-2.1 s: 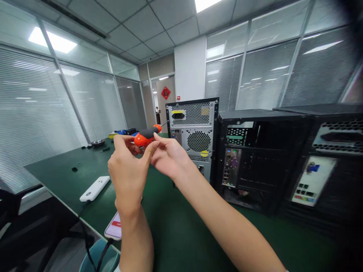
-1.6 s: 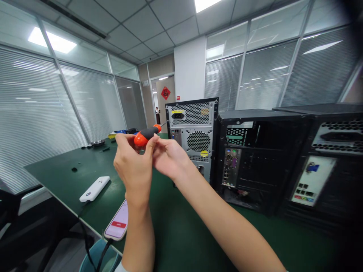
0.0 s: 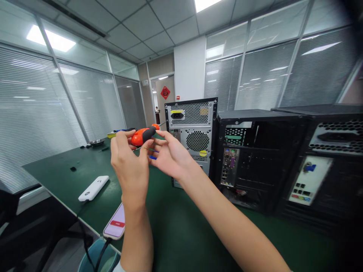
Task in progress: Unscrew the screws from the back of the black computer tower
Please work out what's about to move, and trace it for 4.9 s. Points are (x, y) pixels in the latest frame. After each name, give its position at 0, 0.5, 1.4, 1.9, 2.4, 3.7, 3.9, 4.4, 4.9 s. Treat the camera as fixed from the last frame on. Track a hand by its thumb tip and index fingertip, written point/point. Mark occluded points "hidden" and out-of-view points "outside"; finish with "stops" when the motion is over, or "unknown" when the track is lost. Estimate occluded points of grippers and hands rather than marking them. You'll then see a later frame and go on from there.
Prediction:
left hand: (148, 141)/(137, 134) (145, 144)/(138, 133) (142, 147)/(147, 135) (143, 146)/(146, 134) (142, 147)/(143, 128) (154, 137)/(135, 138) (153, 136)/(134, 137) (151, 135)/(133, 137) (148, 139)/(136, 136)
right hand: (155, 131)/(150, 136) (154, 128)/(150, 137) (149, 124)/(146, 143) (148, 124)/(148, 140) (150, 125)/(148, 138) (147, 135)/(149, 136) (146, 139)/(147, 135) (146, 137)/(147, 136) (153, 124)/(147, 138)

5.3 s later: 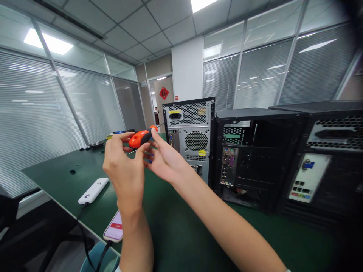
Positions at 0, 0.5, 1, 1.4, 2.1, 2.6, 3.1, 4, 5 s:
left hand: (145, 143)/(134, 136) (144, 144)/(138, 135) (141, 147)/(139, 136) (141, 150)/(144, 137) (138, 149)/(144, 137) (140, 149)/(146, 133) (145, 141)/(133, 131) (151, 137)/(134, 138) (149, 137)/(136, 136)
right hand: (151, 127)/(145, 140) (151, 126)/(146, 142) (146, 123)/(144, 143) (147, 124)/(144, 144) (146, 128)/(145, 141) (147, 128)/(145, 138) (147, 129)/(145, 137) (145, 137)/(144, 135) (147, 137)/(146, 137)

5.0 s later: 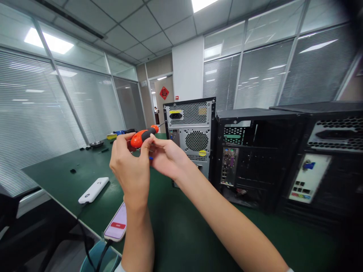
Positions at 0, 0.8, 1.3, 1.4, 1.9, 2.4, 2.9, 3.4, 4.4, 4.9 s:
left hand: (150, 137)/(137, 136) (150, 141)/(139, 134) (149, 142)/(142, 130) (150, 142)/(141, 130) (153, 140)/(140, 134) (155, 140)/(144, 132) (153, 141)/(144, 130) (150, 141)/(143, 129) (144, 142)/(147, 129) (141, 143)/(146, 130)
right hand: (148, 137)/(147, 137) (150, 131)/(149, 138) (148, 125)/(147, 137) (147, 124)/(148, 136) (148, 124)/(148, 137) (151, 127)/(151, 134) (152, 128)/(151, 131) (151, 131)/(151, 131) (152, 134)/(149, 132) (152, 129)/(150, 134)

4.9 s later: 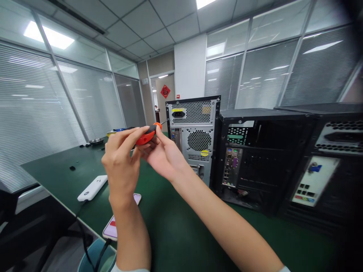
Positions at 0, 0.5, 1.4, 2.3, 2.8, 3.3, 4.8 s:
orange and black screwdriver: (151, 132) (153, 131) (152, 129) (151, 130) (153, 133) (191, 164) hidden
left hand: (141, 141)/(147, 127) (157, 138)/(143, 129) (154, 136)/(146, 124) (153, 137)/(144, 125) (158, 143)/(146, 131) (173, 184)/(167, 166) (230, 229)/(232, 226)
right hand: (153, 126)/(151, 131) (153, 122)/(150, 130) (154, 124)/(150, 126) (153, 125)/(149, 128) (153, 129)/(149, 133) (191, 173)/(186, 168) unknown

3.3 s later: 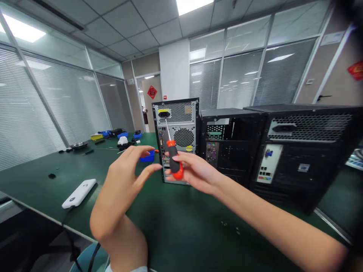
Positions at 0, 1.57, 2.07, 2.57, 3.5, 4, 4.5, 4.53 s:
orange and black screwdriver: (173, 152) hidden hidden hidden (232, 200) (226, 201) (216, 200) (214, 199)
left hand: (159, 163)/(154, 153) (208, 203)/(209, 201) (190, 171)/(191, 169) (185, 170)/(182, 169) (185, 170)/(184, 169) (183, 171)/(182, 170) (180, 170)/(179, 170) (179, 170)/(178, 170)

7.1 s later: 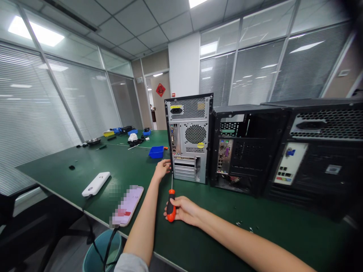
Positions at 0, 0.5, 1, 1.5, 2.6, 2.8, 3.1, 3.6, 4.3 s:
orange and black screwdriver: (171, 200) (170, 197) (170, 196) (167, 195) (167, 195) (167, 195) (166, 195) (168, 193) (170, 190)
right hand: (169, 199)/(168, 203) (169, 194)/(170, 197) (169, 195)/(171, 196) (166, 195)/(168, 195) (170, 199)/(169, 195) (170, 199)/(170, 195) (168, 199)/(170, 194) (167, 191)/(169, 194) (168, 188)/(172, 194)

